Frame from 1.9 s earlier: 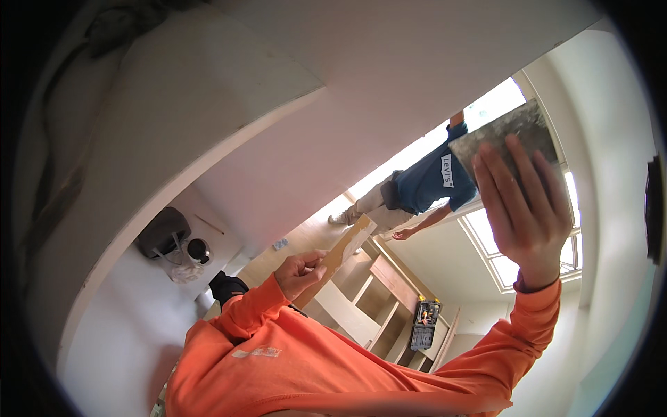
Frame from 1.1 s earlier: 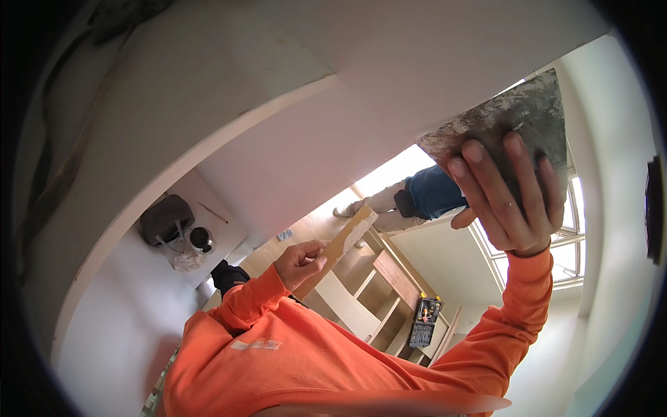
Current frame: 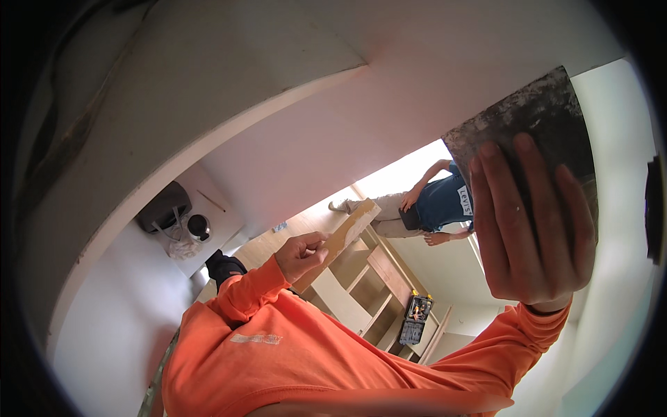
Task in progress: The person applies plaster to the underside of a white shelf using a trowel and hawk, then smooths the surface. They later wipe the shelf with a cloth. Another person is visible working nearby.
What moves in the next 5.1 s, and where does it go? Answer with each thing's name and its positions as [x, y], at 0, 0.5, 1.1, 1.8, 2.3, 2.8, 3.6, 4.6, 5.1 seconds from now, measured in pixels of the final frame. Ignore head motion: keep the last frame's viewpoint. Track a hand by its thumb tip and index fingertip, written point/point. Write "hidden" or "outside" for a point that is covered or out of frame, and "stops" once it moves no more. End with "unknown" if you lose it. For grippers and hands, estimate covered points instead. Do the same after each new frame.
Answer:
wide metal putty scraper: [523, 130] [523, 173] [539, 155] [447, 187] [496, 141] [506, 143] [508, 148] [502, 148] [563, 143]
right hand: [496, 183]/[484, 165] [508, 206]/[505, 193] [532, 172]/[546, 140] [436, 214]/[440, 197] [450, 158]/[454, 158] [472, 153]/[477, 153] [469, 172]/[467, 168] [489, 178]/[501, 167] [591, 177]/[635, 158]

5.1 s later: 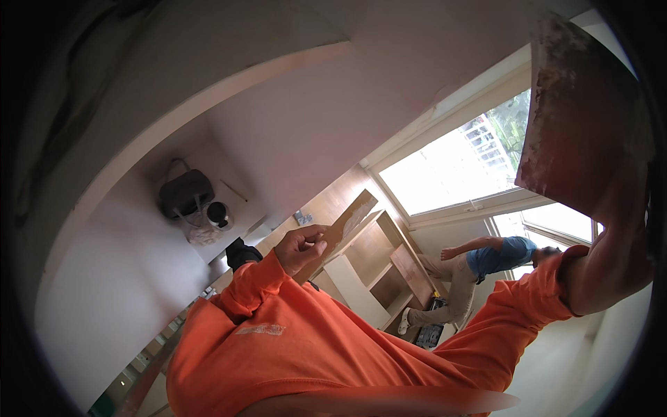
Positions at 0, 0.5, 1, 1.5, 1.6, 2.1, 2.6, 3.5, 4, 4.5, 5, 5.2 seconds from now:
wide metal putty scraper: [578, 125] [554, 114] [541, 108] [408, 200] [384, 218] [372, 233] [497, 199] [502, 115] [522, 141] [561, 167] [430, 212] [396, 241]
left hand: [323, 247]/[335, 233] [324, 246]/[334, 232] [324, 246]/[335, 232] [320, 240]/[330, 227] [316, 237]/[328, 224] [343, 245]/[353, 236] [335, 250]/[344, 243] [329, 244]/[340, 239] [326, 243]/[337, 236] [325, 242]/[335, 235] [325, 238]/[334, 230] [324, 236]/[332, 227]

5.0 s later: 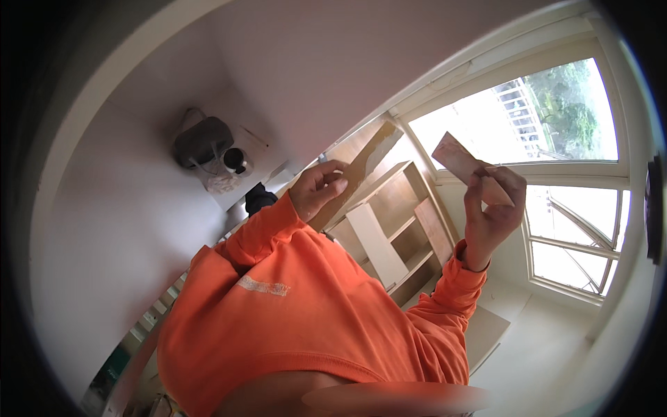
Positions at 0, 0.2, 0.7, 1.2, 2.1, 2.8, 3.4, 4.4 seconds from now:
wide metal putty scraper: [464, 164] [422, 192] [437, 161] [427, 154] [413, 170] [425, 155] [554, 150] [586, 93]
wooden strip with putty: [353, 175] [353, 173] [364, 172] [366, 172] [367, 167] [363, 171] [356, 161] [360, 172]
left hand: [344, 183]/[354, 175] [342, 181]/[352, 171] [351, 181]/[362, 173] [358, 178]/[367, 169] [356, 173]/[369, 169] [355, 178]/[363, 169] [347, 169]/[353, 159] [347, 179]/[360, 172]
right hand: [473, 176]/[492, 164] [438, 195]/[453, 176] [441, 188]/[435, 182] [424, 184]/[421, 177] [428, 182]/[431, 169] [421, 187]/[417, 181] [551, 185]/[568, 186] [590, 137]/[617, 165]

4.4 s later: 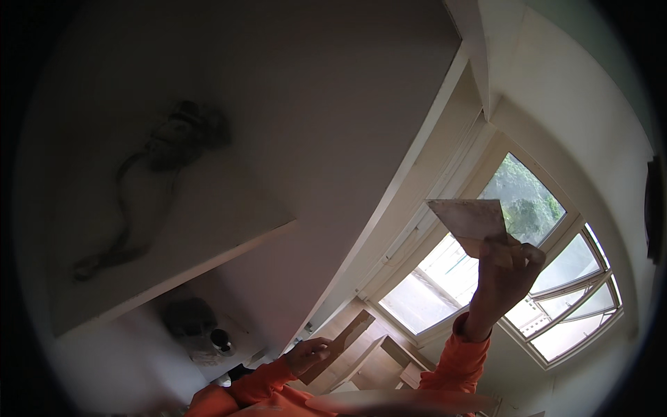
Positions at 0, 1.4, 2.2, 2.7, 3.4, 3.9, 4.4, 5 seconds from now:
wide metal putty scraper: [472, 222] [489, 218] hidden hidden [463, 196] [490, 215] [395, 319] [377, 363]
wooden strip with putty: [337, 346] [337, 350] [337, 349] [338, 352] [335, 351] [320, 347] [350, 338] [355, 352]
left hand: [327, 352]/[337, 347] [327, 359]/[334, 353] [328, 357]/[334, 350] [329, 358]/[337, 353] [328, 358]/[336, 351] [315, 354]/[321, 347] [341, 355]/[351, 339] [349, 358]/[354, 352]
right hand: [485, 247]/[513, 246] [489, 249]/[504, 243] [495, 194]/[433, 151] [470, 200]/[404, 172] [487, 212]/[472, 169] [506, 237]/[524, 233] [380, 348]/[386, 348] [383, 368]/[385, 361]

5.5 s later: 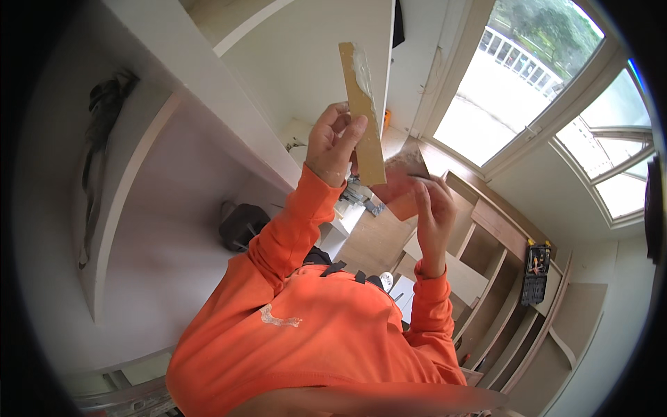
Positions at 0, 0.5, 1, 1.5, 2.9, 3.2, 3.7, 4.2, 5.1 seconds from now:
wide metal putty scraper: [402, 179] [403, 207] [400, 235] [399, 229] outside hidden hidden hidden hidden
wooden strip with putty: [363, 113] [335, 10] hidden hidden hidden hidden hidden hidden hidden
left hand: [360, 121]/[362, 114] outside outside outside outside outside [372, 159]/[373, 149] [277, 209]/[250, 204] [261, 158]/[227, 159]
right hand: [419, 187]/[414, 182] [412, 207]/[412, 207] [410, 231]/[408, 230] [409, 227]/[407, 223] outside outside [400, 239]/[402, 241] [397, 278]/[396, 281] [436, 296]/[433, 281]

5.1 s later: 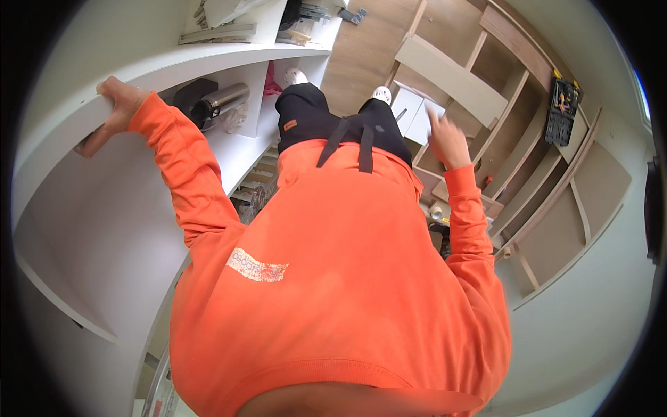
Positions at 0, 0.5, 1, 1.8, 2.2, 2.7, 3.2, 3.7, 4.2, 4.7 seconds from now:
wide metal putty scraper: hidden hidden hidden hidden [401, 123] [400, 132] [401, 135] [402, 138] [403, 98] [292, 35]
crumpled white cloth: [233, 120] [233, 120] [228, 134] [222, 151] [219, 147] [333, 87] [357, 34] [364, 60] [332, 59] [298, 138]
worn sanding block: [360, 16] [360, 16] [360, 16] [360, 16] [360, 16] [360, 16] [360, 16] [359, 37] [316, 32] [296, 110]
left hand: [103, 89]/[75, 131] [79, 112]/[64, 159] [186, 129]/[180, 154] [216, 149]/[208, 154] [216, 136]/[213, 144] [328, 79]/[329, 75] [362, 24]/[353, 13] [365, 44]/[352, 39] [334, 40]/[316, 30] [301, 123]/[283, 109]
right hand: [438, 133]/[432, 110] [429, 164]/[429, 157] [398, 81]/[400, 76] [393, 107]/[395, 106] [386, 124]/[388, 126] [391, 136]/[401, 140] [393, 146]/[400, 149] [396, 139]/[402, 141] [398, 102]/[397, 108] [275, 60]/[292, 44]

